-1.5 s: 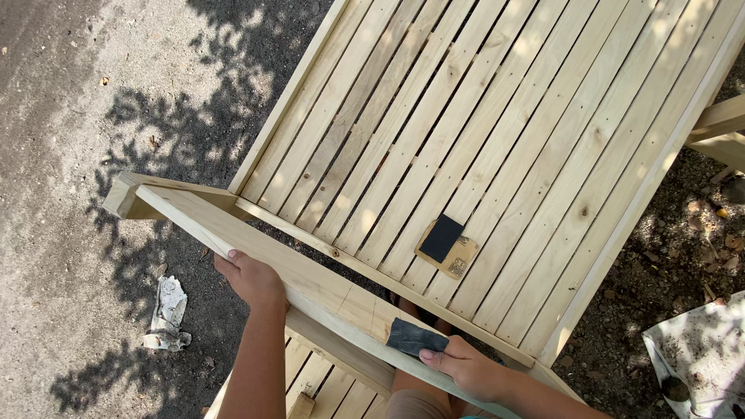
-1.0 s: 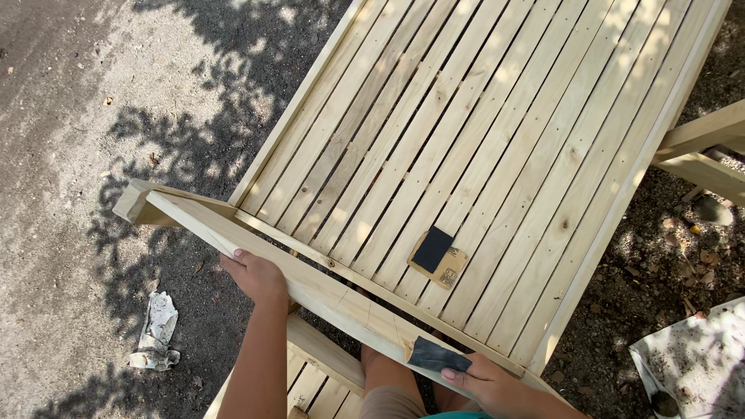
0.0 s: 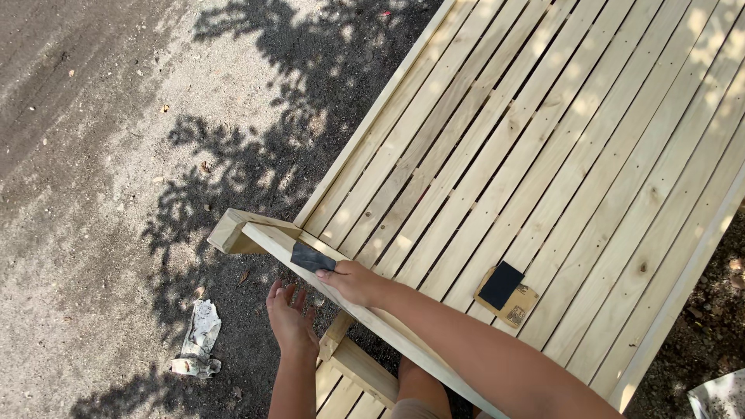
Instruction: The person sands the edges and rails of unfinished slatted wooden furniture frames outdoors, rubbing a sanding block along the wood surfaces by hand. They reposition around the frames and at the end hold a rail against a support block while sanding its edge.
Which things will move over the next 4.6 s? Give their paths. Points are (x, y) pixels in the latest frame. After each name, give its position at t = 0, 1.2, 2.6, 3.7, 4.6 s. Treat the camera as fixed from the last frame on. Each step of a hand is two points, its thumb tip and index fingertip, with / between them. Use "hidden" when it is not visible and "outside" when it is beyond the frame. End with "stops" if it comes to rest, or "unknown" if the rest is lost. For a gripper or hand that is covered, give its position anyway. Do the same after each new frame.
folded black sandpaper with tan backing: (313, 258) (368, 304) (294, 262) (287, 246) (299, 253)
left hand: (279, 290)/(278, 281) (259, 251)/(278, 248) (247, 258)/(269, 245) (248, 259)/(270, 258) (249, 260)/(271, 256)
right hand: (310, 272)/(333, 291) (367, 310)/(377, 330) (298, 272)/(298, 268) (287, 253)/(297, 271) (299, 263)/(315, 282)

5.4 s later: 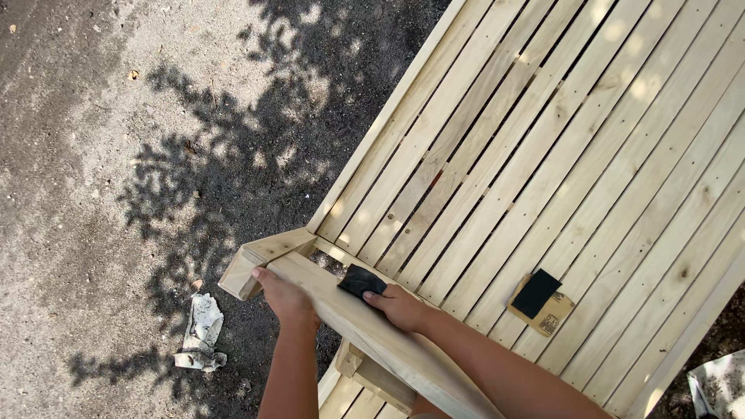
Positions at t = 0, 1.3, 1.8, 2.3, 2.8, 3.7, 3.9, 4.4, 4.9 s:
folded black sandpaper with tan backing: (363, 283) (460, 342) (336, 287) (334, 292) (457, 360) (405, 339) (481, 388) (479, 374) (369, 299)
left hand: (257, 271)/(278, 259) (253, 263)/(272, 262) (243, 263)/(267, 258) (243, 264)/(263, 258) (246, 264)/(268, 258) (245, 259)/(268, 256) (248, 260)/(270, 258) (251, 260)/(273, 259) (255, 264)/(275, 250)
right hand: (360, 292)/(369, 313) (459, 355)/(471, 381) (347, 305)/(364, 325) (344, 307)/(355, 326) (460, 371)/(458, 381) (416, 359)/(431, 372) (482, 399)/(476, 407) (477, 387)/(472, 400) (373, 315)/(378, 330)

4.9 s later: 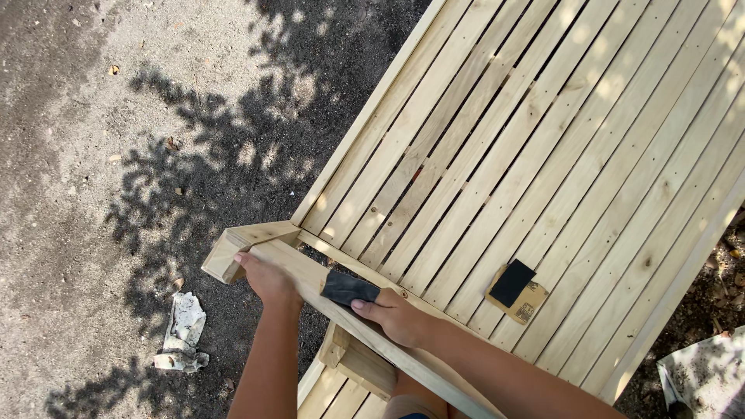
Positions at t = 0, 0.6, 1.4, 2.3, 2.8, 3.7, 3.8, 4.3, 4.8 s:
folded black sandpaper with tan backing: (350, 289) (351, 276) (459, 372) outside (441, 344) (537, 414) (464, 368) outside (517, 366)
left hand: (238, 257)/(258, 245) (238, 257)/(258, 249) (231, 245)/(250, 241) (401, 307)/(396, 282) (391, 311)/(388, 287) (416, 288)/(413, 269) (419, 289)/(417, 266) (437, 313)/(427, 289) (524, 354)/(516, 368)
right hand: (354, 304)/(359, 319) (355, 289)/(373, 307) (477, 389)/(480, 403) outside (448, 359)/(455, 365) outside (475, 384)/(486, 397) outside (555, 383)/(525, 378)

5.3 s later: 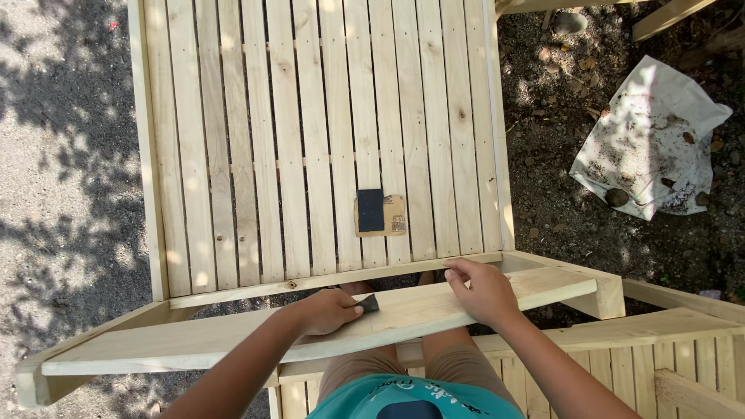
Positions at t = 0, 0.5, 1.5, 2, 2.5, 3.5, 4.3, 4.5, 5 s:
folded black sandpaper with tan backing: (367, 305) (265, 321) (358, 317) (405, 317) (426, 318) (337, 338) (376, 328) (217, 333) (352, 303)
left hand: (365, 310)/(355, 319) (269, 325)/(256, 345) (347, 323)/(338, 337) (391, 325)/(385, 336) (411, 325)/(402, 335) (323, 347)/(312, 358) (352, 339)/(355, 333) (218, 340)/(205, 360) (350, 309)/(340, 314)
right hand: (448, 274)/(446, 265) (447, 280)/(444, 274) (454, 285)/(451, 287) (463, 285)/(455, 278) (471, 288)/(468, 262) (465, 283)/(466, 256) (468, 282)/(467, 253) (468, 282)/(468, 255) (467, 291)/(460, 273)

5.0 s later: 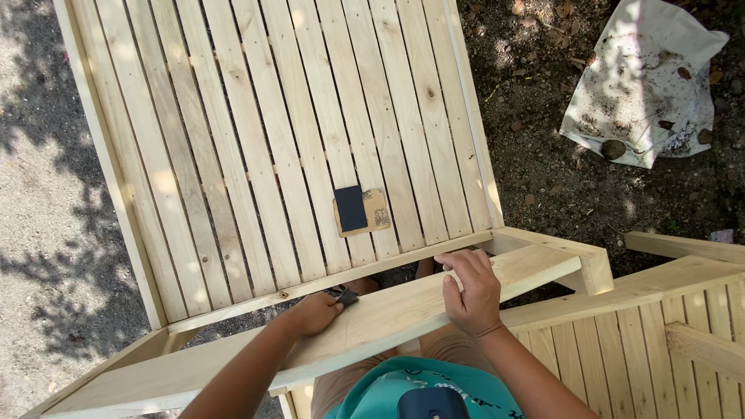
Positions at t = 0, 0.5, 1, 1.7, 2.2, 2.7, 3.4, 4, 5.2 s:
folded black sandpaper with tan backing: (346, 299) (475, 270) (468, 266) (486, 272) (467, 272) (464, 278) (423, 301) (454, 296) (477, 239)
left hand: (344, 305)/(336, 311) (469, 275)/(459, 277) (468, 271)/(455, 281) (484, 277)/(472, 287) (466, 278)/(454, 285) (459, 285)/(448, 295) (422, 306)/(416, 313) (452, 304)/(449, 309) (481, 242)/(466, 249)
right hand: (448, 277)/(438, 260) (552, 230)/(544, 223) (551, 234)/(543, 230) (535, 235)/(531, 236) (529, 237)/(528, 233) (529, 241)/(530, 242) (529, 242)/(529, 244) (545, 238)/(543, 226) (545, 156)/(526, 156)

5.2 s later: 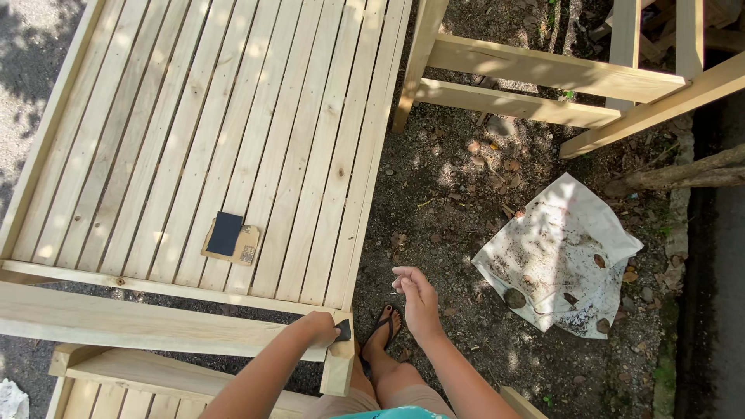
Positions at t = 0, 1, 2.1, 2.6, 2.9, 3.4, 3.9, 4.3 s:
folded black sandpaper with tan backing: (342, 331) (293, 288) (236, 213) (211, 241) (235, 250) (241, 245) (235, 264) (239, 293)
left hand: (343, 334)/(330, 335) (297, 298)/(302, 304) (267, 296)/(256, 301) (265, 286)/(256, 294) (291, 272)/(279, 289) (292, 260)/(279, 285) (278, 294)/(268, 312) (258, 297)/(261, 313)
right hand: (406, 279)/(394, 272) (320, 196)/(316, 202) (255, 227)/(251, 228) (232, 247)/(190, 241) (250, 247)/(225, 263) (255, 243)/(228, 255) (249, 261)/(221, 276) (253, 287)/(244, 303)

